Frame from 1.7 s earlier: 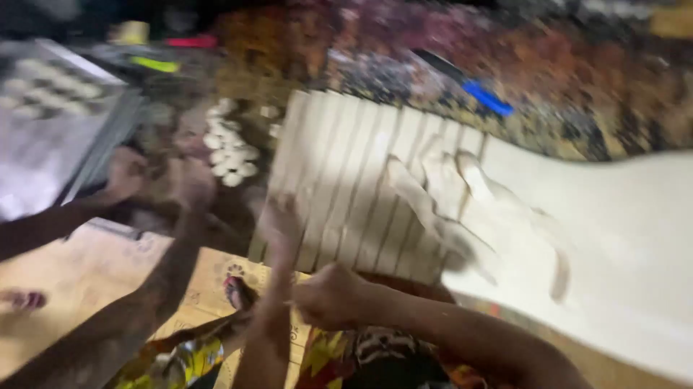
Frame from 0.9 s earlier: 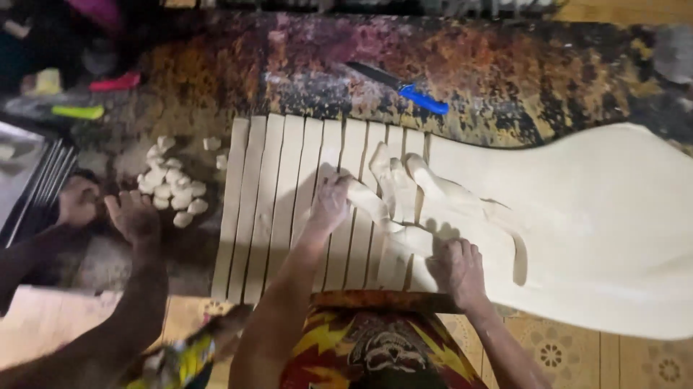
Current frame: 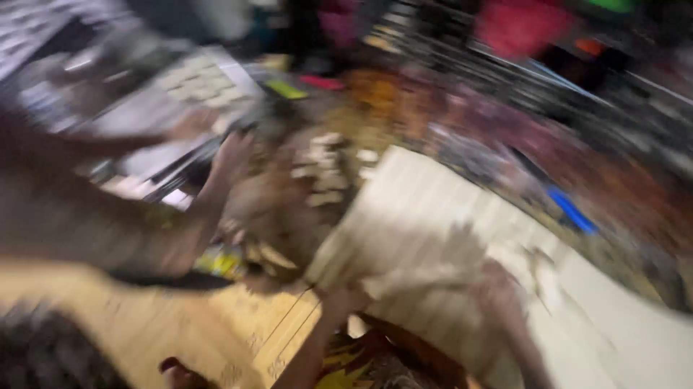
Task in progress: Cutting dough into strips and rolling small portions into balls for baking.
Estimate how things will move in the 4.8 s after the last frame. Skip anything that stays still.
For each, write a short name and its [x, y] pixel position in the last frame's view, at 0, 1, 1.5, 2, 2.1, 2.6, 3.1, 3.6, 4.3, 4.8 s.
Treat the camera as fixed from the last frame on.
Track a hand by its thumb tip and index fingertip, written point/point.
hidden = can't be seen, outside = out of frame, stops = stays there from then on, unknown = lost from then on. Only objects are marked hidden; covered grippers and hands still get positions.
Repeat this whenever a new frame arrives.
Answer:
long dough strip: [422, 279] [422, 295] [418, 296] [431, 281] [451, 286] [449, 274] [455, 273] [457, 269] [463, 271] [462, 280]
left hand: [368, 299]/[365, 298] [371, 263]/[372, 278] [368, 285]/[367, 295] [348, 272]/[366, 263] [362, 246]/[366, 254] [373, 264]/[369, 279] [355, 226]/[351, 229] [379, 261]/[374, 277] [382, 262]/[379, 266] [367, 237]/[348, 217]
right hand: [477, 285]/[481, 267] [391, 293]/[383, 290] [380, 298]/[371, 275] [381, 286]/[391, 289] [378, 281]/[387, 283] [368, 303]/[372, 272] [374, 287]/[378, 279] [382, 288]/[385, 280] [381, 272]/[390, 269] [378, 277]/[377, 270]

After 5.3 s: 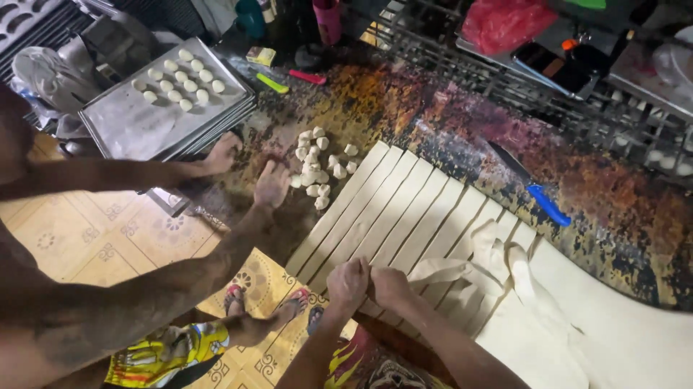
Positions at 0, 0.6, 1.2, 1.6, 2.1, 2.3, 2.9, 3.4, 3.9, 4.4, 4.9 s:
long dough strip: [435, 270] [439, 274] [453, 279] [454, 280] [435, 279] [445, 282] [454, 276] [453, 280] [428, 290] [422, 288] [430, 285]
left hand: [364, 255]/[358, 273] [370, 276]/[374, 268] [366, 256]/[365, 240] [392, 275]/[394, 281] [356, 229]/[348, 227] [360, 260]/[354, 246] [382, 275]/[379, 266] [384, 250]/[380, 264] [379, 265]/[377, 273] [366, 245]/[359, 258] [372, 260]/[367, 274]
right hand: [374, 286]/[375, 282] [379, 286]/[384, 277] [369, 268]/[368, 250] [397, 293]/[397, 278] [360, 288]/[370, 287] [380, 253]/[374, 256] [388, 287]/[389, 276] [387, 276]/[397, 282] [372, 284]/[371, 268] [373, 293]/[379, 290] [373, 278]/[375, 266]

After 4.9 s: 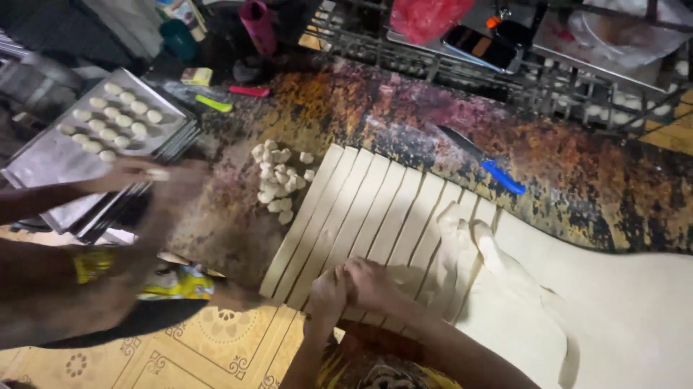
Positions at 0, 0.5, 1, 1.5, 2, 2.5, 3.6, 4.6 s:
long dough strip: [401, 279] [344, 271] [346, 286] [339, 255] [345, 287] hidden [350, 287] hidden
left hand: [340, 267]/[339, 280] [310, 238]/[299, 237] [341, 264]/[338, 279] [327, 248]/[311, 232] [333, 265]/[332, 284] [337, 272]/[341, 270] [343, 273]/[340, 287] [341, 264]/[339, 279]
right hand: [342, 284]/[343, 272] [336, 282]/[348, 279] [344, 289]/[347, 283] [327, 274]/[337, 252] [353, 291]/[352, 291] [333, 283]/[332, 262] [346, 292]/[351, 286] [346, 290]/[352, 287]

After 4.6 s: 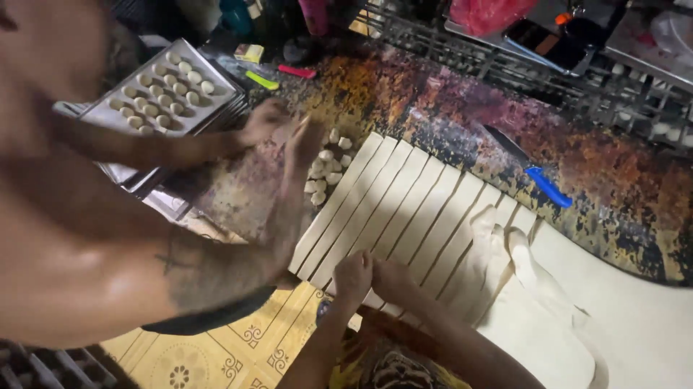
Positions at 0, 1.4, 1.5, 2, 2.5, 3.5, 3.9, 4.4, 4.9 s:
long dough strip: hidden [375, 244] [375, 247] [371, 261] [367, 274] hidden hidden hidden hidden
folded dough strip: [488, 240] [488, 240] [488, 240] [488, 240] [488, 240] [488, 240] [492, 258] [444, 281] [448, 280]
left hand: [368, 252]/[364, 266] [342, 223]/[333, 215] [350, 243]/[362, 255] [363, 254]/[362, 265] [376, 272]/[370, 263] [402, 302]/[398, 292] [424, 275]/[419, 269] [380, 280]/[382, 268] [371, 248]/[366, 264]
right hand: [370, 278]/[375, 275] [363, 250]/[367, 252] [370, 247]/[375, 252] [363, 275]/[374, 281] [380, 281]/[366, 257] [404, 295]/[405, 273] [485, 222]/[506, 212] [383, 284]/[381, 274] [372, 286]/[380, 288]

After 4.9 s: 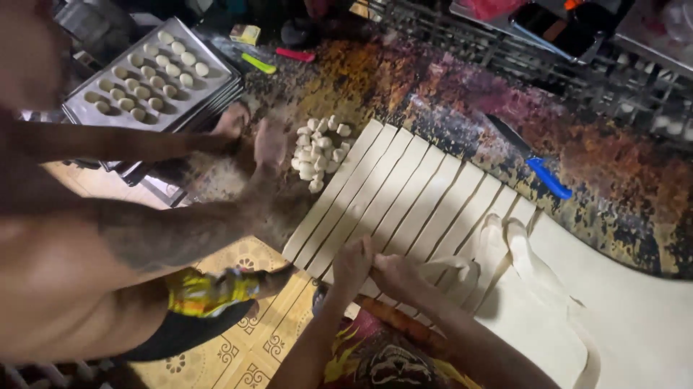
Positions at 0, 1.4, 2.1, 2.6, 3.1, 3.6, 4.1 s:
folded dough strip: [444, 268] [450, 264] [389, 275] [411, 255] [419, 259] [421, 267] [428, 276]
left hand: [367, 235]/[362, 251] [377, 266]/[375, 250] [344, 259]/[344, 267] [344, 248]/[343, 267] [359, 250]/[355, 233] [345, 232]/[341, 245] [364, 262]/[362, 252]
right hand: [367, 272]/[375, 275] [386, 268]/[383, 255] [426, 290]/[414, 277] [347, 283]/[356, 286] [353, 254]/[344, 239] [363, 273]/[362, 271] [383, 278]/[371, 264]

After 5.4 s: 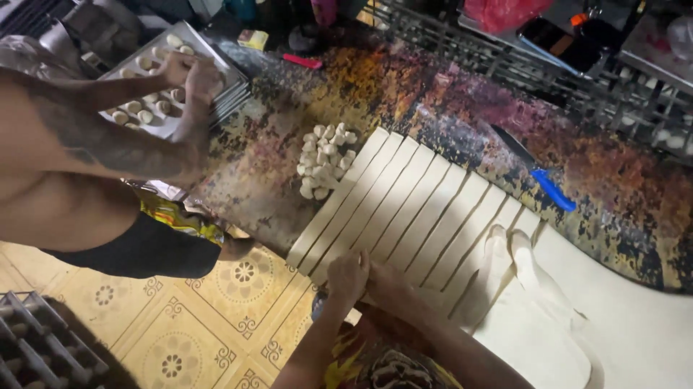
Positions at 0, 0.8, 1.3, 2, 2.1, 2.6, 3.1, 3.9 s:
folded dough strip: [431, 297] [363, 279] [367, 258] [368, 276] [366, 277] [364, 265] [367, 276] [370, 274]
left hand: [364, 251]/[361, 263] [359, 257]/[355, 270] [348, 223]/[328, 202] [362, 251]/[356, 269] [359, 242]/[353, 258] [362, 265]/[362, 260] [362, 247]/[355, 262] [364, 252]/[359, 269]
right hand: [363, 278]/[362, 275] [354, 283]/[359, 267] [360, 268]/[364, 260] [373, 284]/[375, 284] [375, 289]/[374, 285] [366, 282]/[362, 259] [368, 288]/[375, 285] [368, 278]/[375, 278]

